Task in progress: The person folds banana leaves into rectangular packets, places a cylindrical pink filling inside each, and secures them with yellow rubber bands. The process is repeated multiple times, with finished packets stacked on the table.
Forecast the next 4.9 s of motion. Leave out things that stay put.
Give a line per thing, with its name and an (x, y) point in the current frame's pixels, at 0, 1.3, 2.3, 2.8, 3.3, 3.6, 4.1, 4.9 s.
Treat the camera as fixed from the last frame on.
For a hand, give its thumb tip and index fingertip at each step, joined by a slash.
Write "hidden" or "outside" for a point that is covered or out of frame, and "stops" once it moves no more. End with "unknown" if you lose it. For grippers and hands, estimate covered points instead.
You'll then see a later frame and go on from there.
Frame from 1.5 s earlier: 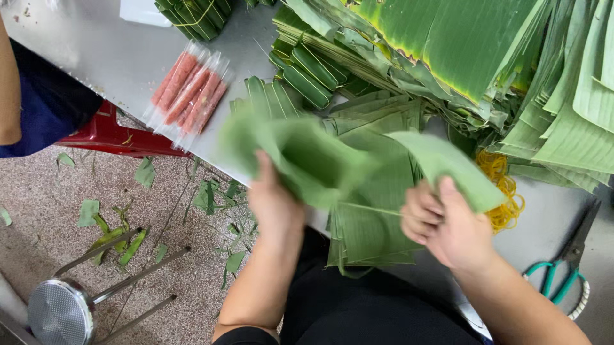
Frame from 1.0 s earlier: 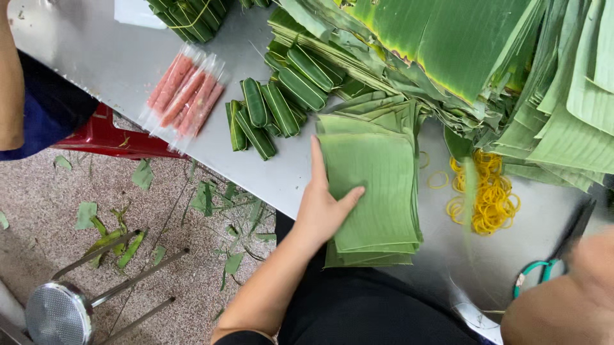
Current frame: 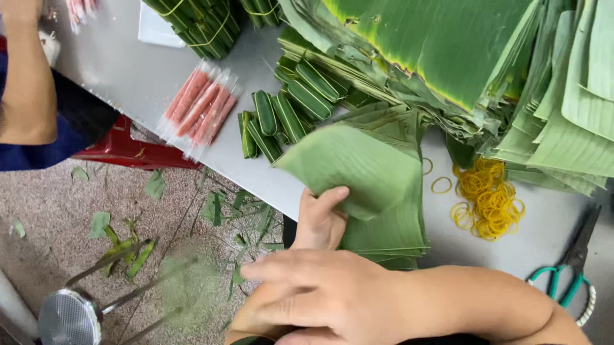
large dark green banana leaf: (441, 40) (441, 40) (341, 112) (340, 118) (508, 46) (499, 26) (472, 44) (472, 44)
banana leaf wrapper packet: hidden hidden hidden hidden (274, 138) (204, 166) (335, 167) (286, 156)
pale green banana leaf piece: (350, 168) (312, 167) hidden hidden (368, 194) stops
left hand: (338, 190)/(333, 161) (311, 166)/(312, 129) (275, 149)/(286, 133) (280, 163)/(293, 144) (285, 162)/(281, 148) (267, 177)/(270, 166) (331, 195)/(335, 177) (288, 150)/(307, 150)
right hand: (304, 318)/(286, 282) (467, 112)/(480, 87) (412, 134)/(407, 163) (432, 132)/(421, 117) (525, 40)/(499, 43) (513, 25)/(505, 22) (471, 60)/(404, 66) (526, 142)/(493, 191)

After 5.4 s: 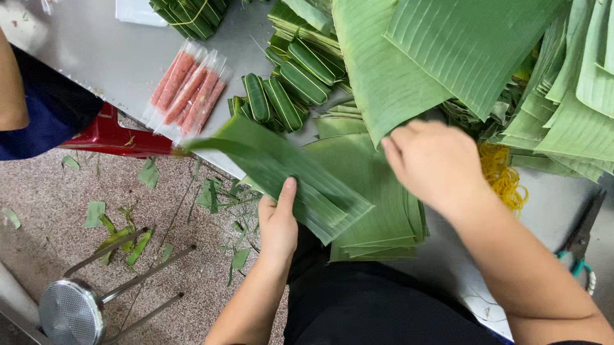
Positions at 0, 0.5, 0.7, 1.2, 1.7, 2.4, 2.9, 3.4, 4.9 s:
banana leaf wrapper packet: (283, 177) (337, 164) (393, 193) (378, 240) (381, 233) (370, 177) (372, 180) (373, 180) (374, 163)
narrow banana leaf strip: (431, 148) (385, 164) (422, 160) (376, 268) (373, 230) (369, 187) (368, 190) (370, 189) hidden
pink filling in plastic wrap: hidden hidden hidden hidden hidden (198, 92) (303, 186) (375, 209) hidden
left hand: (290, 185)/(298, 177) (355, 189)/(353, 180) (375, 223)/(378, 213) (371, 200)/(379, 201) (382, 249)/(375, 232) (212, 106)/(191, 92) (311, 192)/(306, 182) (341, 205)/(348, 207) (367, 186)/(366, 175)
right hand: (381, 145)/(390, 144) (383, 150)/(373, 133) (383, 186)/(377, 174) (382, 253)/(372, 212) (396, 224)/(390, 212) (367, 221)/(353, 203) (363, 220)/(357, 190) (403, 213)/(400, 220) (393, 192)/(380, 174)

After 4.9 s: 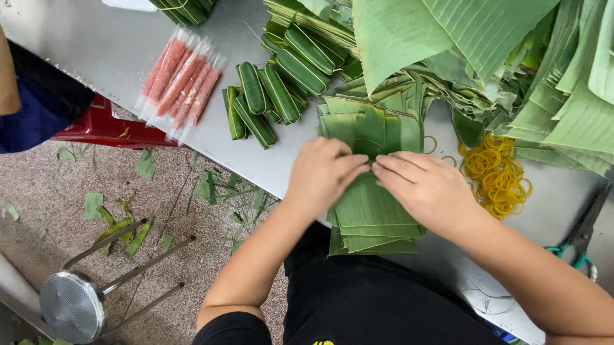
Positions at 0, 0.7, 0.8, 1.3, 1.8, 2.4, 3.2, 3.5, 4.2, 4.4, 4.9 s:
banana leaf wrapper packet: (372, 155) (372, 176) (372, 171) (370, 164) (368, 147) (360, 154) (369, 203) (385, 218) (377, 242) (386, 234) (387, 206)
left hand: (366, 179)/(364, 168) (366, 186)/(369, 170) (365, 183)/(366, 166) (368, 179)/(364, 164) (360, 159)/(354, 143) (362, 166)/(354, 139) (372, 211)/(370, 178) (374, 268)/(373, 167) (381, 272)/(393, 201) (386, 266)/(401, 203) (388, 256)/(388, 178)
right hand: (392, 185)/(379, 167) (387, 193)/(385, 180) (386, 199)/(379, 180) (379, 184)/(379, 167) (372, 161)/(375, 144) (377, 170)/(376, 138) (380, 248)/(370, 198) (397, 256)/(393, 191) (376, 275)/(368, 246) (384, 258)/(373, 251) (403, 237)/(399, 197)

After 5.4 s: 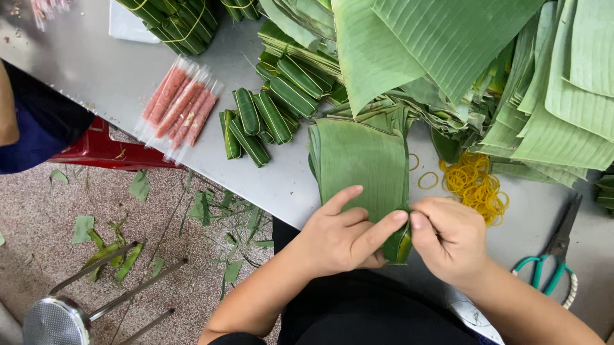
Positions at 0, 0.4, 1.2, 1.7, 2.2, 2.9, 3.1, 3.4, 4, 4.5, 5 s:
large dark green banana leaf: (453, 36) (453, 36) (453, 36) (453, 36) (453, 36) (453, 36) (453, 36) (453, 36) (453, 36) (469, 17) (343, 147)
banana leaf wrapper packet: (400, 238) (408, 231) (360, 227) (359, 238) (338, 197) (335, 213) (353, 219) (368, 207) (324, 200) (273, 93) (273, 93)
yellow rubber band: (413, 161) (413, 161) (413, 159) (382, 198) (355, 222) (380, 188) (383, 210) (361, 209) hidden hidden hidden
left hand: (387, 250)/(403, 209) (387, 238)/(405, 223) (370, 267)/(347, 185) (357, 290)/(360, 190) (359, 234)/(327, 159) (370, 234)/(307, 186) (380, 251)/(333, 186) (382, 245)/(356, 167) (324, 237)/(318, 164) (293, 136)/(277, 111) (327, 189)/(332, 157)
right hand: (414, 215)/(410, 213) (408, 240)/(399, 225) (416, 176)/(418, 168) (387, 207)/(386, 209) (369, 260)/(370, 249) (419, 200)/(377, 168) (383, 228)/(361, 195) (385, 241)/(369, 200) (398, 178)/(399, 167) (450, 95)/(439, 67) (389, 184)/(388, 146)

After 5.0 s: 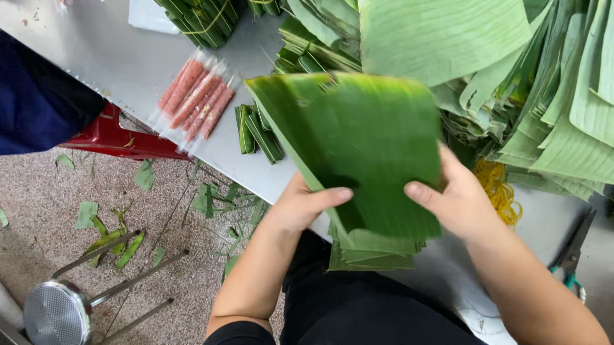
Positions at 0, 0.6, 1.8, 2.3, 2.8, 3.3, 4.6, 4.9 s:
large dark green banana leaf: (365, 149) (372, 154) (355, 160) (375, 233) (377, 244) (369, 192) (373, 190) (374, 183)
pink filling in plastic wrap: hidden hidden hidden (219, 113) (219, 113) (219, 106) (372, 208) (368, 201)
left hand: (343, 190)/(348, 159) (335, 177)/(351, 168) (348, 180)/(362, 184) (354, 196)/(381, 195) (381, 250)/(373, 241) (228, 116)/(216, 102) (361, 223)/(357, 206) (370, 204)/(370, 193)
right hand: (405, 188)/(406, 151) (406, 184)/(394, 172) (430, 199)/(416, 191) (386, 270)/(371, 232) (382, 222)/(402, 221) (372, 217)/(352, 199) (383, 229)/(384, 210) (382, 209)/(380, 195)

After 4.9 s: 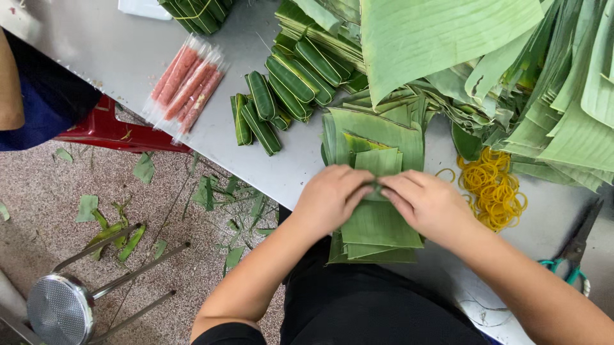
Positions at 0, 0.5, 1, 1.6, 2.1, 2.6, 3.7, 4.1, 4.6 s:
large dark green banana leaf: (374, 172) (374, 166) (373, 161) (372, 198) (377, 193) (378, 176) (371, 123) (377, 178) (382, 215)
pink filling in plastic wrap: (367, 192) (361, 181) (355, 170) hidden hidden hidden hidden hidden hidden
left hand: (370, 195)/(370, 183) (369, 183)/(366, 168) (235, 199)/(240, 169) (363, 240)/(371, 230) (371, 195)/(366, 186) (372, 183)/(370, 172) (364, 138)/(366, 103) (376, 191)/(382, 160) (378, 213)/(388, 200)
right hand: (382, 200)/(381, 185) (382, 187)/(383, 172) (385, 185)/(378, 168) (386, 233)/(382, 205) (386, 219)/(387, 194) (386, 190)/(385, 176) (379, 138)/(380, 114) (396, 188)/(396, 145) (384, 255)/(382, 198)

